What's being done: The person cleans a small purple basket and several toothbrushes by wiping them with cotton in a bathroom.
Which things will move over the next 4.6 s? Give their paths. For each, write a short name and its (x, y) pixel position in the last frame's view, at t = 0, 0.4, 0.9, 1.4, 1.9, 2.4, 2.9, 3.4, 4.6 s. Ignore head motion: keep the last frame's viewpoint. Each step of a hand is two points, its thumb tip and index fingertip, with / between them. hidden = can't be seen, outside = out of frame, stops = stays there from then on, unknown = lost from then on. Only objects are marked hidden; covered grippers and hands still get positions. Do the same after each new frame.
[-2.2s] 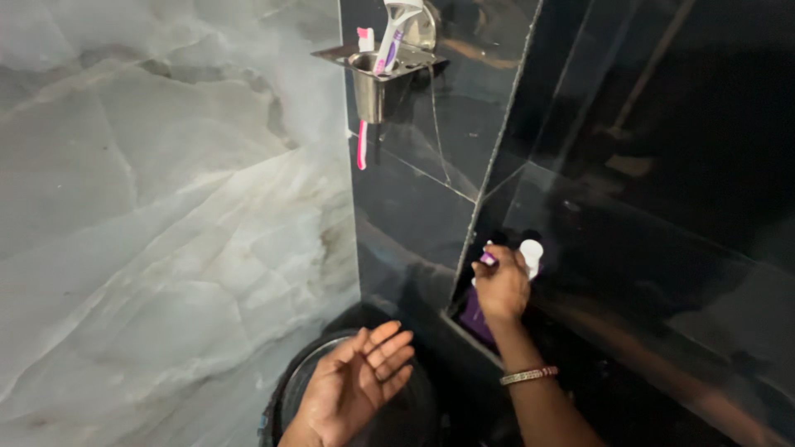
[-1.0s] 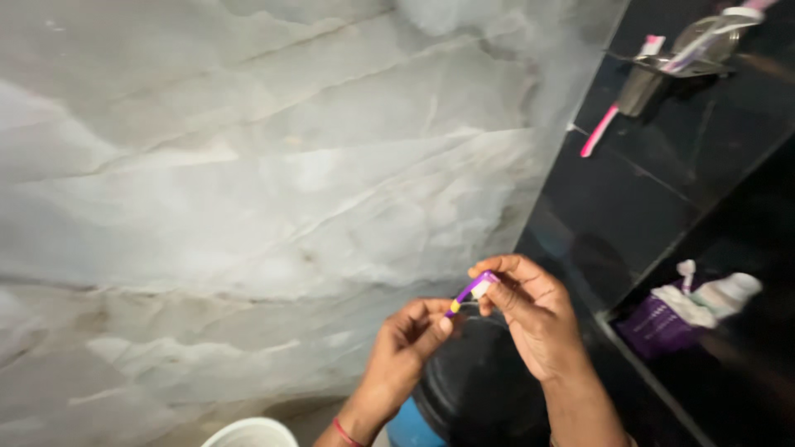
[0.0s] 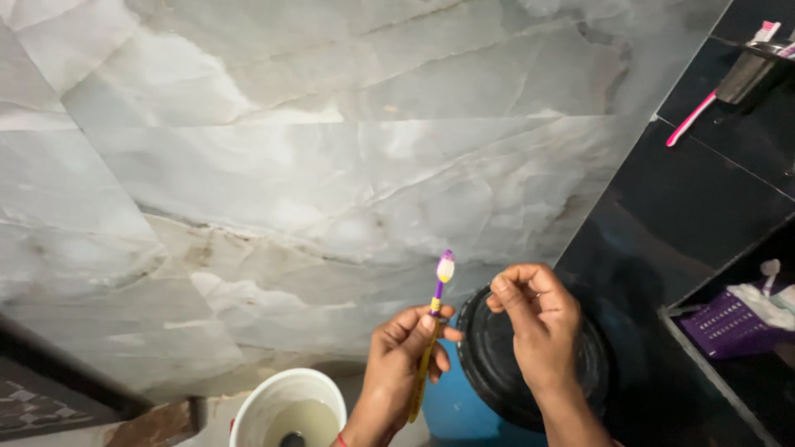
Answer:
purple and yellow toothbrush: (431, 329) (494, 333) (547, 328) (543, 330) (559, 309) (522, 297) (499, 296) (456, 311) (563, 321)
left hand: (432, 317)/(451, 314) (490, 313)/(514, 320) (542, 313)/(561, 325) (538, 312)/(562, 328) (547, 307)/(564, 321) (527, 307)/(528, 296) (503, 304)/(508, 298) (462, 303)/(467, 301) (590, 316)/(586, 342)
right hand: (497, 281)/(497, 283) (517, 285)/(523, 267) (578, 268)/(584, 269) (620, 248)/(614, 250) (596, 258)/(601, 256) (585, 256)/(577, 258) (562, 267)/(554, 270) (523, 289)/(509, 290) (597, 331)/(598, 326)

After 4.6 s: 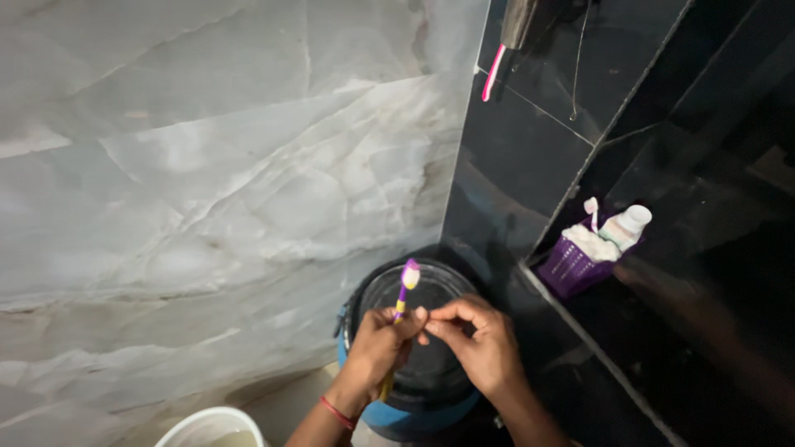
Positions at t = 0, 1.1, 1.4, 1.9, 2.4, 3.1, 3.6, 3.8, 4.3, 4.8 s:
purple and yellow toothbrush: (397, 320) outside outside outside (198, 382) (427, 279) (482, 265) (512, 256) (527, 298) (476, 335)
white and pink toothbrush: (594, 217) (594, 217) (594, 217) (594, 217) (594, 217) (594, 217) (590, 202) (599, 198) (529, 271) (447, 332)
left hand: (422, 308)/(423, 336) (223, 387)/(245, 380) (189, 402)/(215, 395) (216, 381)/(250, 384) (335, 356)/(346, 372) (393, 295)/(406, 314) (416, 296)/(421, 283) (435, 282)/(444, 287) (447, 273)/(467, 277) (438, 307)/(446, 307)
right hand: (431, 322)/(434, 315) (257, 310)/(256, 303) (246, 312)/(253, 309) (228, 348)/(229, 340) (353, 332)/(353, 348) (551, 243)/(554, 233) (581, 205)/(592, 192) (591, 198)/(596, 186) (554, 230)/(547, 209) (450, 285)/(442, 263)

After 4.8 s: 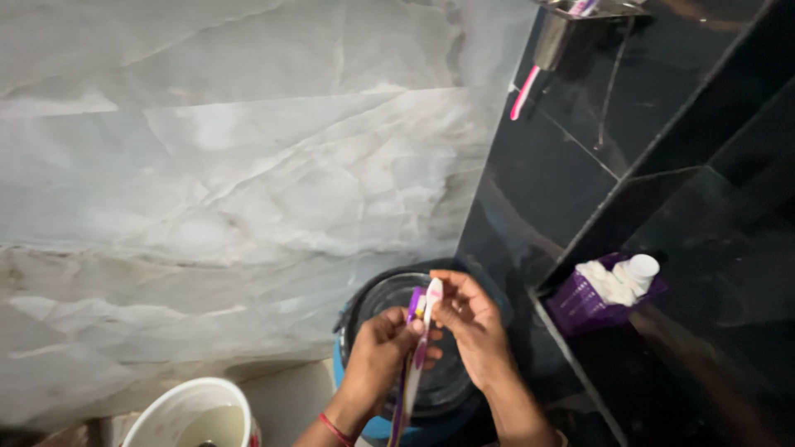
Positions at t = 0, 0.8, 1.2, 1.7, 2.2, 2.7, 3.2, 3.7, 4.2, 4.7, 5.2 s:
purple and yellow toothbrush: (406, 354) (384, 360) (394, 365) (365, 346) stops
white and pink toothbrush: (420, 348) (389, 347) (391, 352) (392, 341) stops
white toothpaste tube: (635, 276) (635, 276) (635, 276) (635, 276) (635, 276) (633, 274) (691, 247) (510, 267) (420, 302) (417, 328) (416, 328)
left hand: (421, 321)/(430, 323) (368, 329)/(372, 331) (335, 351)/(356, 362) (290, 372)/(318, 377) (362, 350)/(381, 360) (391, 343)/(403, 352) (370, 338)/(387, 346) (360, 340)/(379, 352) (321, 353)/(344, 358) (345, 347)/(361, 357) (396, 351)/(412, 358)
right hand: (437, 301)/(434, 278) (391, 371)/(386, 367) (393, 373)/(396, 365) (396, 348)/(400, 340) (507, 283)/(518, 273) (615, 276)/(644, 260) (689, 243)/(725, 226) (522, 258)/(534, 238) (429, 316)/(424, 305) (438, 359)/(427, 345) (571, 282)/(623, 281)

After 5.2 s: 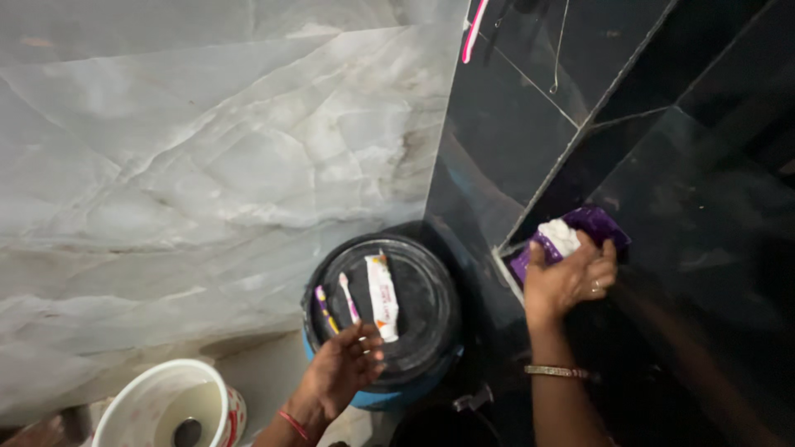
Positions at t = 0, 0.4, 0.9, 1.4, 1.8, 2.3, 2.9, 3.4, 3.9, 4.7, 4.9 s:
small purple plastic basket: (562, 248) (553, 244) (355, 296) (97, 377) (84, 385) (103, 375) (198, 336) (238, 326) (238, 329) (235, 336) (240, 339)
large white cotton wad: (559, 237) (539, 253) (340, 334) (93, 428) outside (205, 328) (242, 384) (246, 420) (270, 417) (419, 296) (417, 291)
left hand: (355, 325)/(373, 331) (364, 326)/(380, 333) (299, 324)/(350, 333) (125, 368)/(186, 346) (83, 390)/(147, 361) (90, 384)/(149, 348) (176, 340)/(233, 319) (215, 333)/(259, 325) (207, 336)/(248, 324) (209, 347)/(240, 325) (215, 350)/(247, 329)
right hand: (532, 241)/(584, 237) (518, 278)/(536, 278) (358, 362)/(361, 359) (148, 437)/(167, 376) (124, 429)/(123, 417) (264, 322)/(266, 316) (261, 361)/(249, 323) (260, 398)/(239, 382) (283, 401)/(257, 369) (423, 293)/(420, 278) (420, 291)/(415, 277)

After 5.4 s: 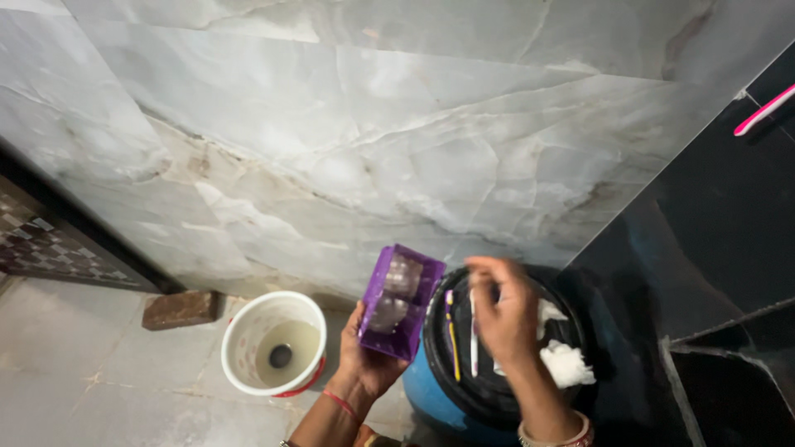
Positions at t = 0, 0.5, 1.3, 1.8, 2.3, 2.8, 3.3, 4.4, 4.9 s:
small purple plastic basket: (400, 302) (387, 308) (363, 295) (380, 301) (348, 297) (340, 301) (384, 313) (383, 316) (306, 334)
medium white cotton wad: hidden hidden (397, 308) (369, 320) (341, 331) (493, 313) (532, 334) (511, 326) (511, 326)
left hand: (362, 299)/(398, 294) (353, 303)/(388, 300) (327, 297)/(358, 288) (335, 305)/(371, 303) (301, 301)/(340, 293) (306, 306)/(337, 302) (347, 317)/(377, 310) (344, 311)/(367, 326) (263, 319)/(267, 326)
right hand: (477, 285)/(473, 273) (384, 303)/(374, 294) (402, 326)/(397, 310) (372, 357)/(358, 336) (362, 352)/(348, 331) (500, 317)/(503, 308) (540, 343)/(537, 331) (383, 367)/(362, 349) (293, 383)/(275, 360)

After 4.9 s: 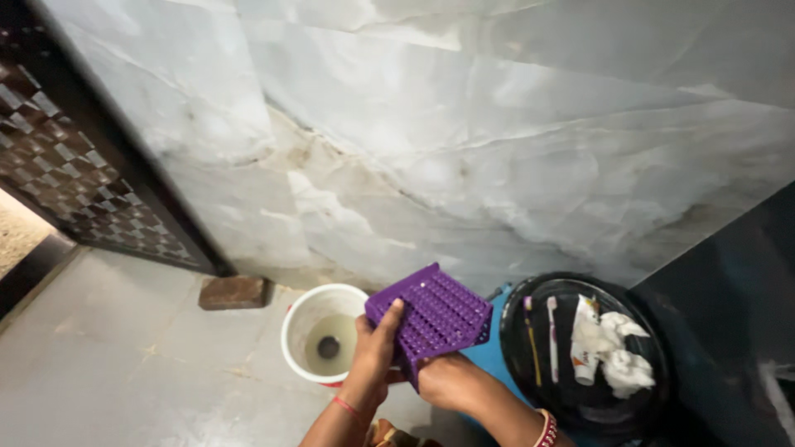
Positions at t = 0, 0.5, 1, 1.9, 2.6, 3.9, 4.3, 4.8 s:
small purple plastic basket: (429, 320) (363, 326) (338, 300) (499, 304) (483, 298) (442, 294) (430, 293) (398, 284)
left hand: (397, 302)/(383, 310) (330, 306)/(322, 313) (305, 308)/(337, 304) (459, 293)/(495, 300) (453, 285)/(460, 303) (406, 278)/(396, 281) (391, 278)/(382, 276) (354, 276)/(393, 273)
right hand: (413, 365)/(393, 342) (343, 372)/(327, 351) (417, 320)/(417, 297) (615, 303)/(613, 295) (478, 325)/(471, 292) (439, 321)/(430, 301) (432, 318)/(424, 298) (450, 309)/(443, 274)

